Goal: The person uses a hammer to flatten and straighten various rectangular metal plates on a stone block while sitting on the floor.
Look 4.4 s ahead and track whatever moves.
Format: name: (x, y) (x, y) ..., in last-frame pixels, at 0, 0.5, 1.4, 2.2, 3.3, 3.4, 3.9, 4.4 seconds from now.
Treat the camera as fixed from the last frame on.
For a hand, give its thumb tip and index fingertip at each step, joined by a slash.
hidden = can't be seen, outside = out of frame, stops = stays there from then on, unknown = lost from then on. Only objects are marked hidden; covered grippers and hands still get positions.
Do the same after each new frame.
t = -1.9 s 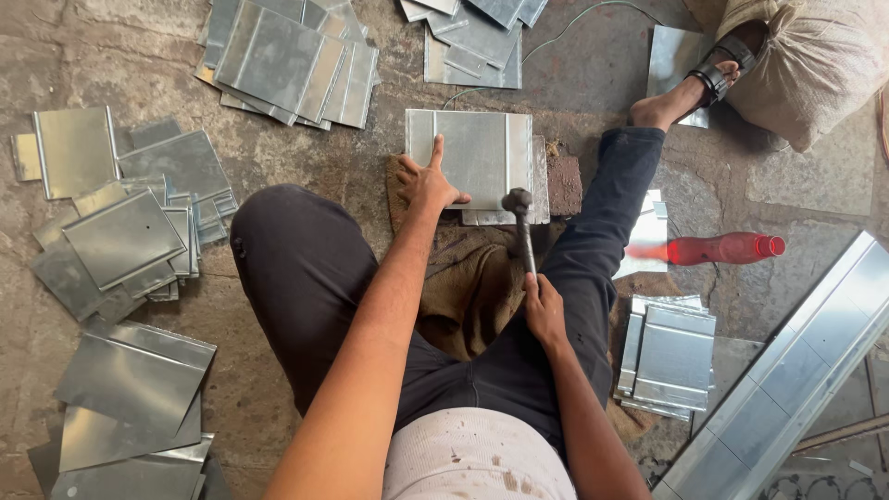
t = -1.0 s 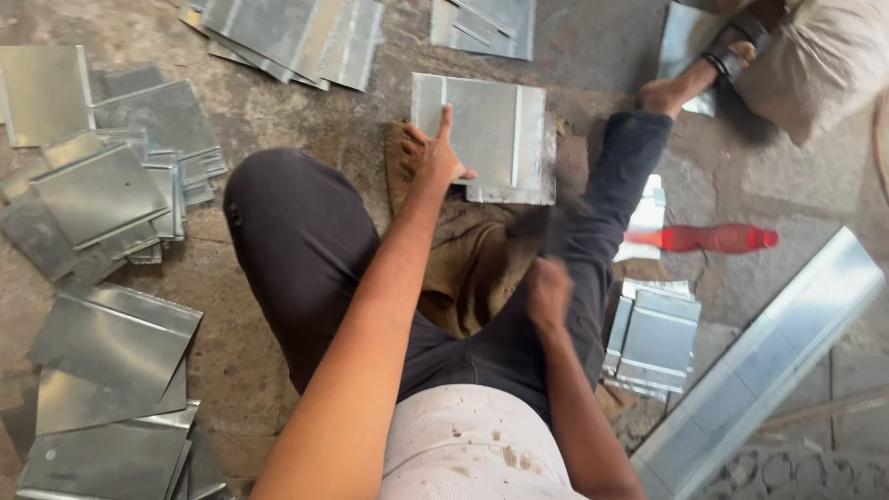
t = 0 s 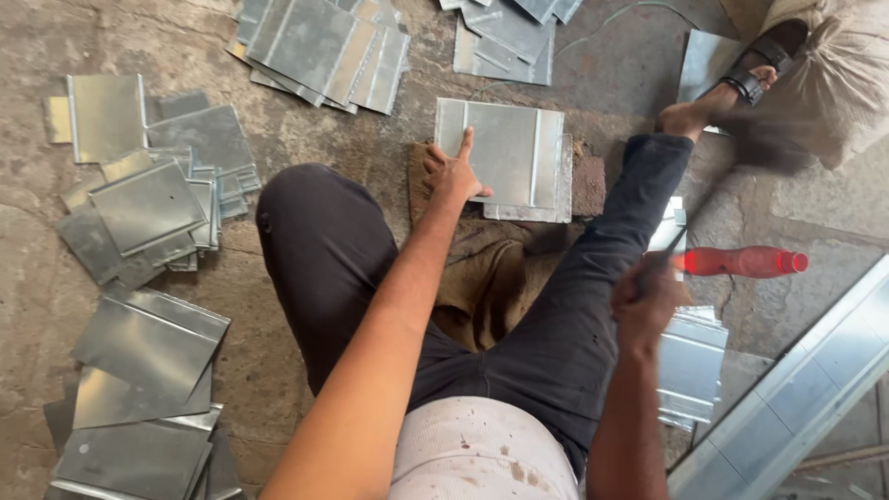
metal hammer: (708, 199) (546, 225) (676, 182) (809, 259) (562, 211) (576, 198) (708, 238) (870, 249)
ridged rectangular metal plate: (499, 154) (497, 152) (496, 155) (497, 170) (497, 175) (496, 175) (497, 177) (495, 182)
left hand: (492, 193)/(467, 125) (490, 192)/(466, 126) (490, 197)/(466, 131) (486, 213)/(467, 146) (485, 218)/(467, 150) (485, 219)/(467, 151) (483, 222)/(467, 154) (480, 227)/(466, 160)
right hand: (675, 278)/(639, 278) (558, 257)/(551, 272) (653, 251)/(625, 255) (758, 301)/(715, 271) (589, 243)/(576, 251) (592, 236)/(577, 252) (631, 253)/(623, 240) (762, 275)/(726, 250)

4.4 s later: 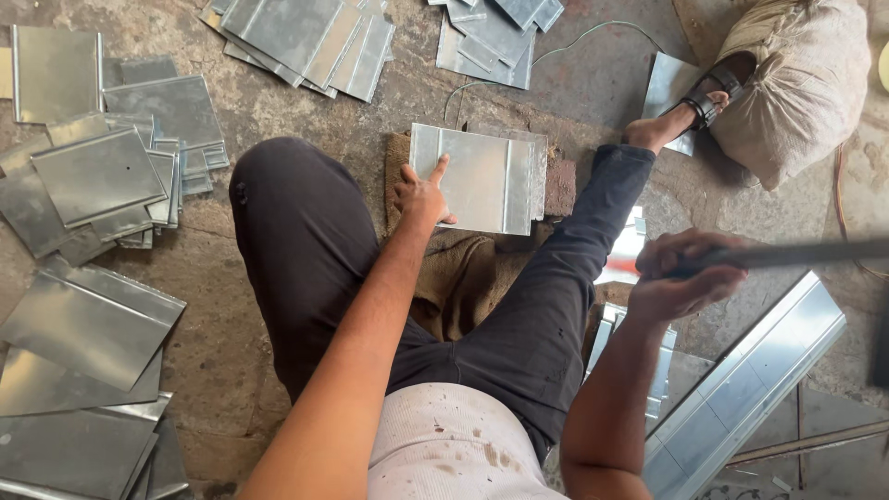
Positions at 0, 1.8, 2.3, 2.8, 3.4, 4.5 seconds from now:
metal hammer: (806, 254) (524, 196) (785, 282) (642, 133) (559, 160) (622, 132)
right hand: (715, 275)/(683, 251) (539, 222)/(529, 237) (682, 266)/(657, 235) (615, 208)/(588, 217) (553, 206)/(537, 220) (596, 198)/(578, 208)

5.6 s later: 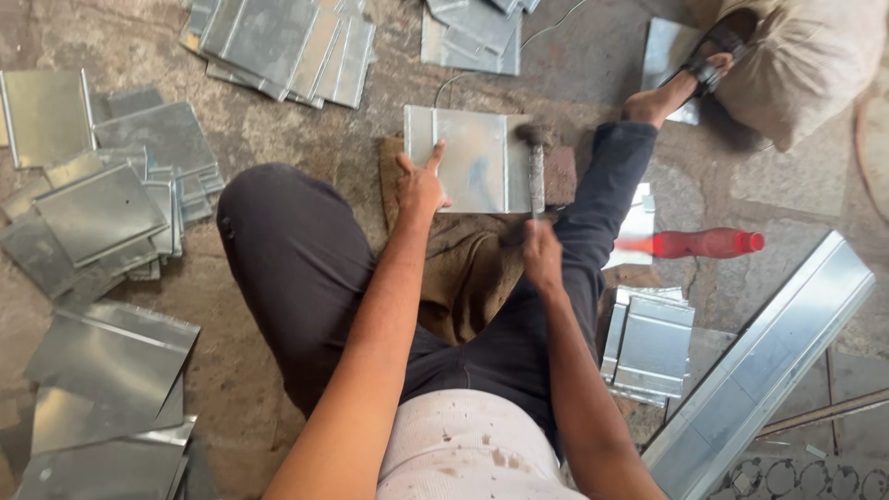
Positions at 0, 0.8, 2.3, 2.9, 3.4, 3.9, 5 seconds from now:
metal hammer: (538, 181) (538, 180) (588, 194) (531, 226) (582, 248) (642, 256) (525, 227)
left hand: (446, 206)/(438, 141) (446, 204)/(439, 137) (444, 204)/(432, 140) (440, 202)/(428, 139) (440, 199)/(429, 135) (441, 196)/(428, 135) (441, 191)/(425, 127)
right hand: (542, 214)/(537, 226) (543, 223)/(535, 235) (581, 258)/(568, 262) (539, 259)/(534, 271) (571, 300)/(552, 297) (615, 309)/(588, 304) (534, 256)/(529, 267)

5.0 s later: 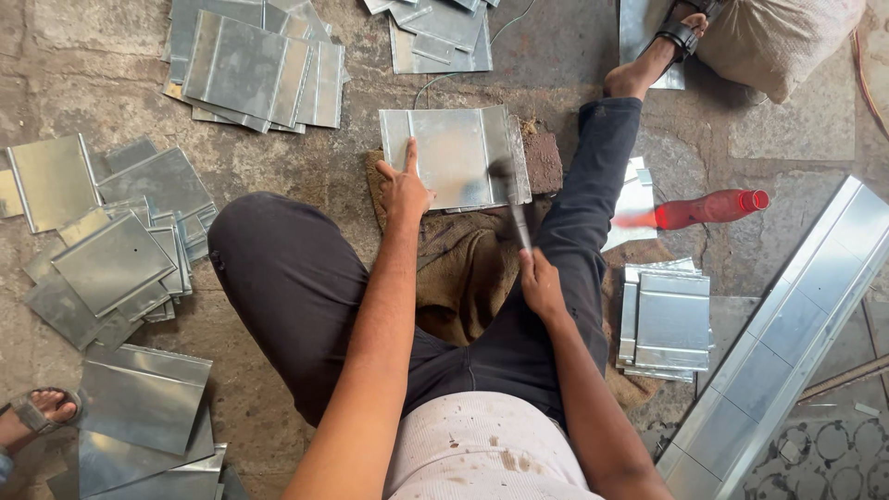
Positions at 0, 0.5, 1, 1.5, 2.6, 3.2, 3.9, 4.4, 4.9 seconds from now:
metal hammer: (518, 219) (563, 210) (553, 210) (555, 204) (553, 206) (528, 201) (519, 206) (514, 222) (513, 204)
ridged rectangular metal plate: (447, 158) (447, 160) (435, 149) (469, 153) (414, 134) (424, 151) (429, 140) stops
left hand: (432, 196)/(407, 136) (402, 149)/(373, 143) (387, 162)/(378, 161) (476, 217)/(473, 222) (386, 156)/(364, 160) (410, 184)/(395, 189) (419, 176)/(404, 174) stops
right hand: (530, 247)/(529, 259) (548, 232)/(550, 246) (540, 229)/(542, 244) (545, 225)/(541, 241) (542, 228)/(539, 244) (520, 246)/(521, 249) (518, 240)/(516, 254) (526, 250)/(524, 269) (525, 228)/(523, 248)

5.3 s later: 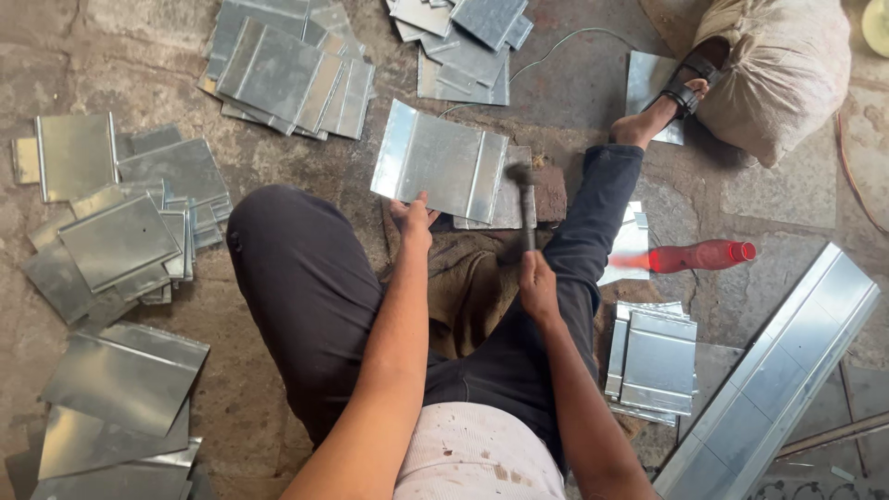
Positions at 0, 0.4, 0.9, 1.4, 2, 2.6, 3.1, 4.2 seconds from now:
metal hammer: (528, 218) (518, 211) (535, 207) (523, 199) (549, 180) (558, 188) (529, 213) (506, 248)
left hand: (424, 191)/(403, 191) (422, 197)/(405, 191) (417, 200)/(399, 194) (419, 202)/(402, 194) (420, 202)/(404, 192) (418, 202)/(398, 194) (420, 198)/(399, 191) (424, 155)/(378, 125)
right hand: (533, 249)/(526, 264) (522, 240)/(512, 252) (540, 237)/(538, 223) (533, 227)/(532, 215) (548, 216)/(547, 204) (554, 231)/(553, 220) (531, 257)/(530, 242) (510, 282)/(508, 293)

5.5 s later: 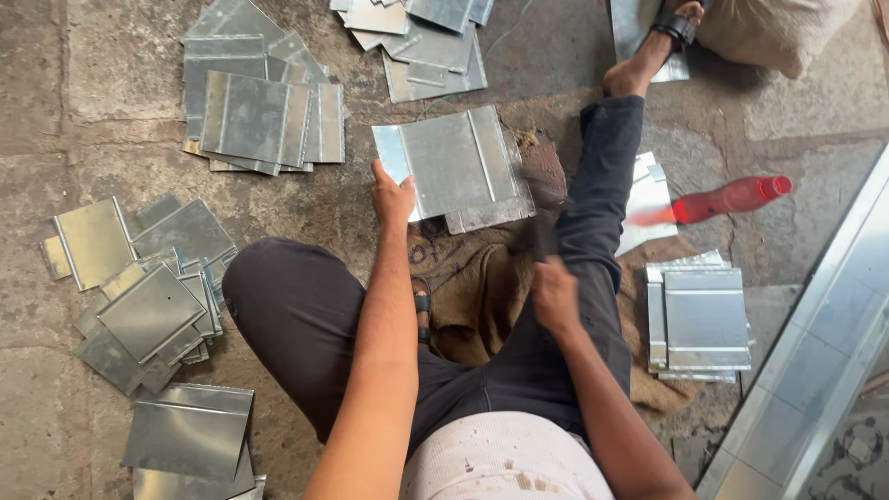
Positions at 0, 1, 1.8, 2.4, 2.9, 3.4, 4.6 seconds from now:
metal hammer: (545, 222) (508, 212) (519, 231) stops
ridged rectangular metal plate: (444, 164) (457, 173) (465, 181) stops
left hand: (411, 175)/(377, 155) (421, 187)/(388, 169) (258, 399)/(217, 360) (165, 455)/(147, 446) (169, 454)/(158, 446) (206, 396)/(196, 386) outside
right hand: (544, 258)/(542, 274) (519, 231)/(520, 259) outside outside outside outside (659, 36)/outside

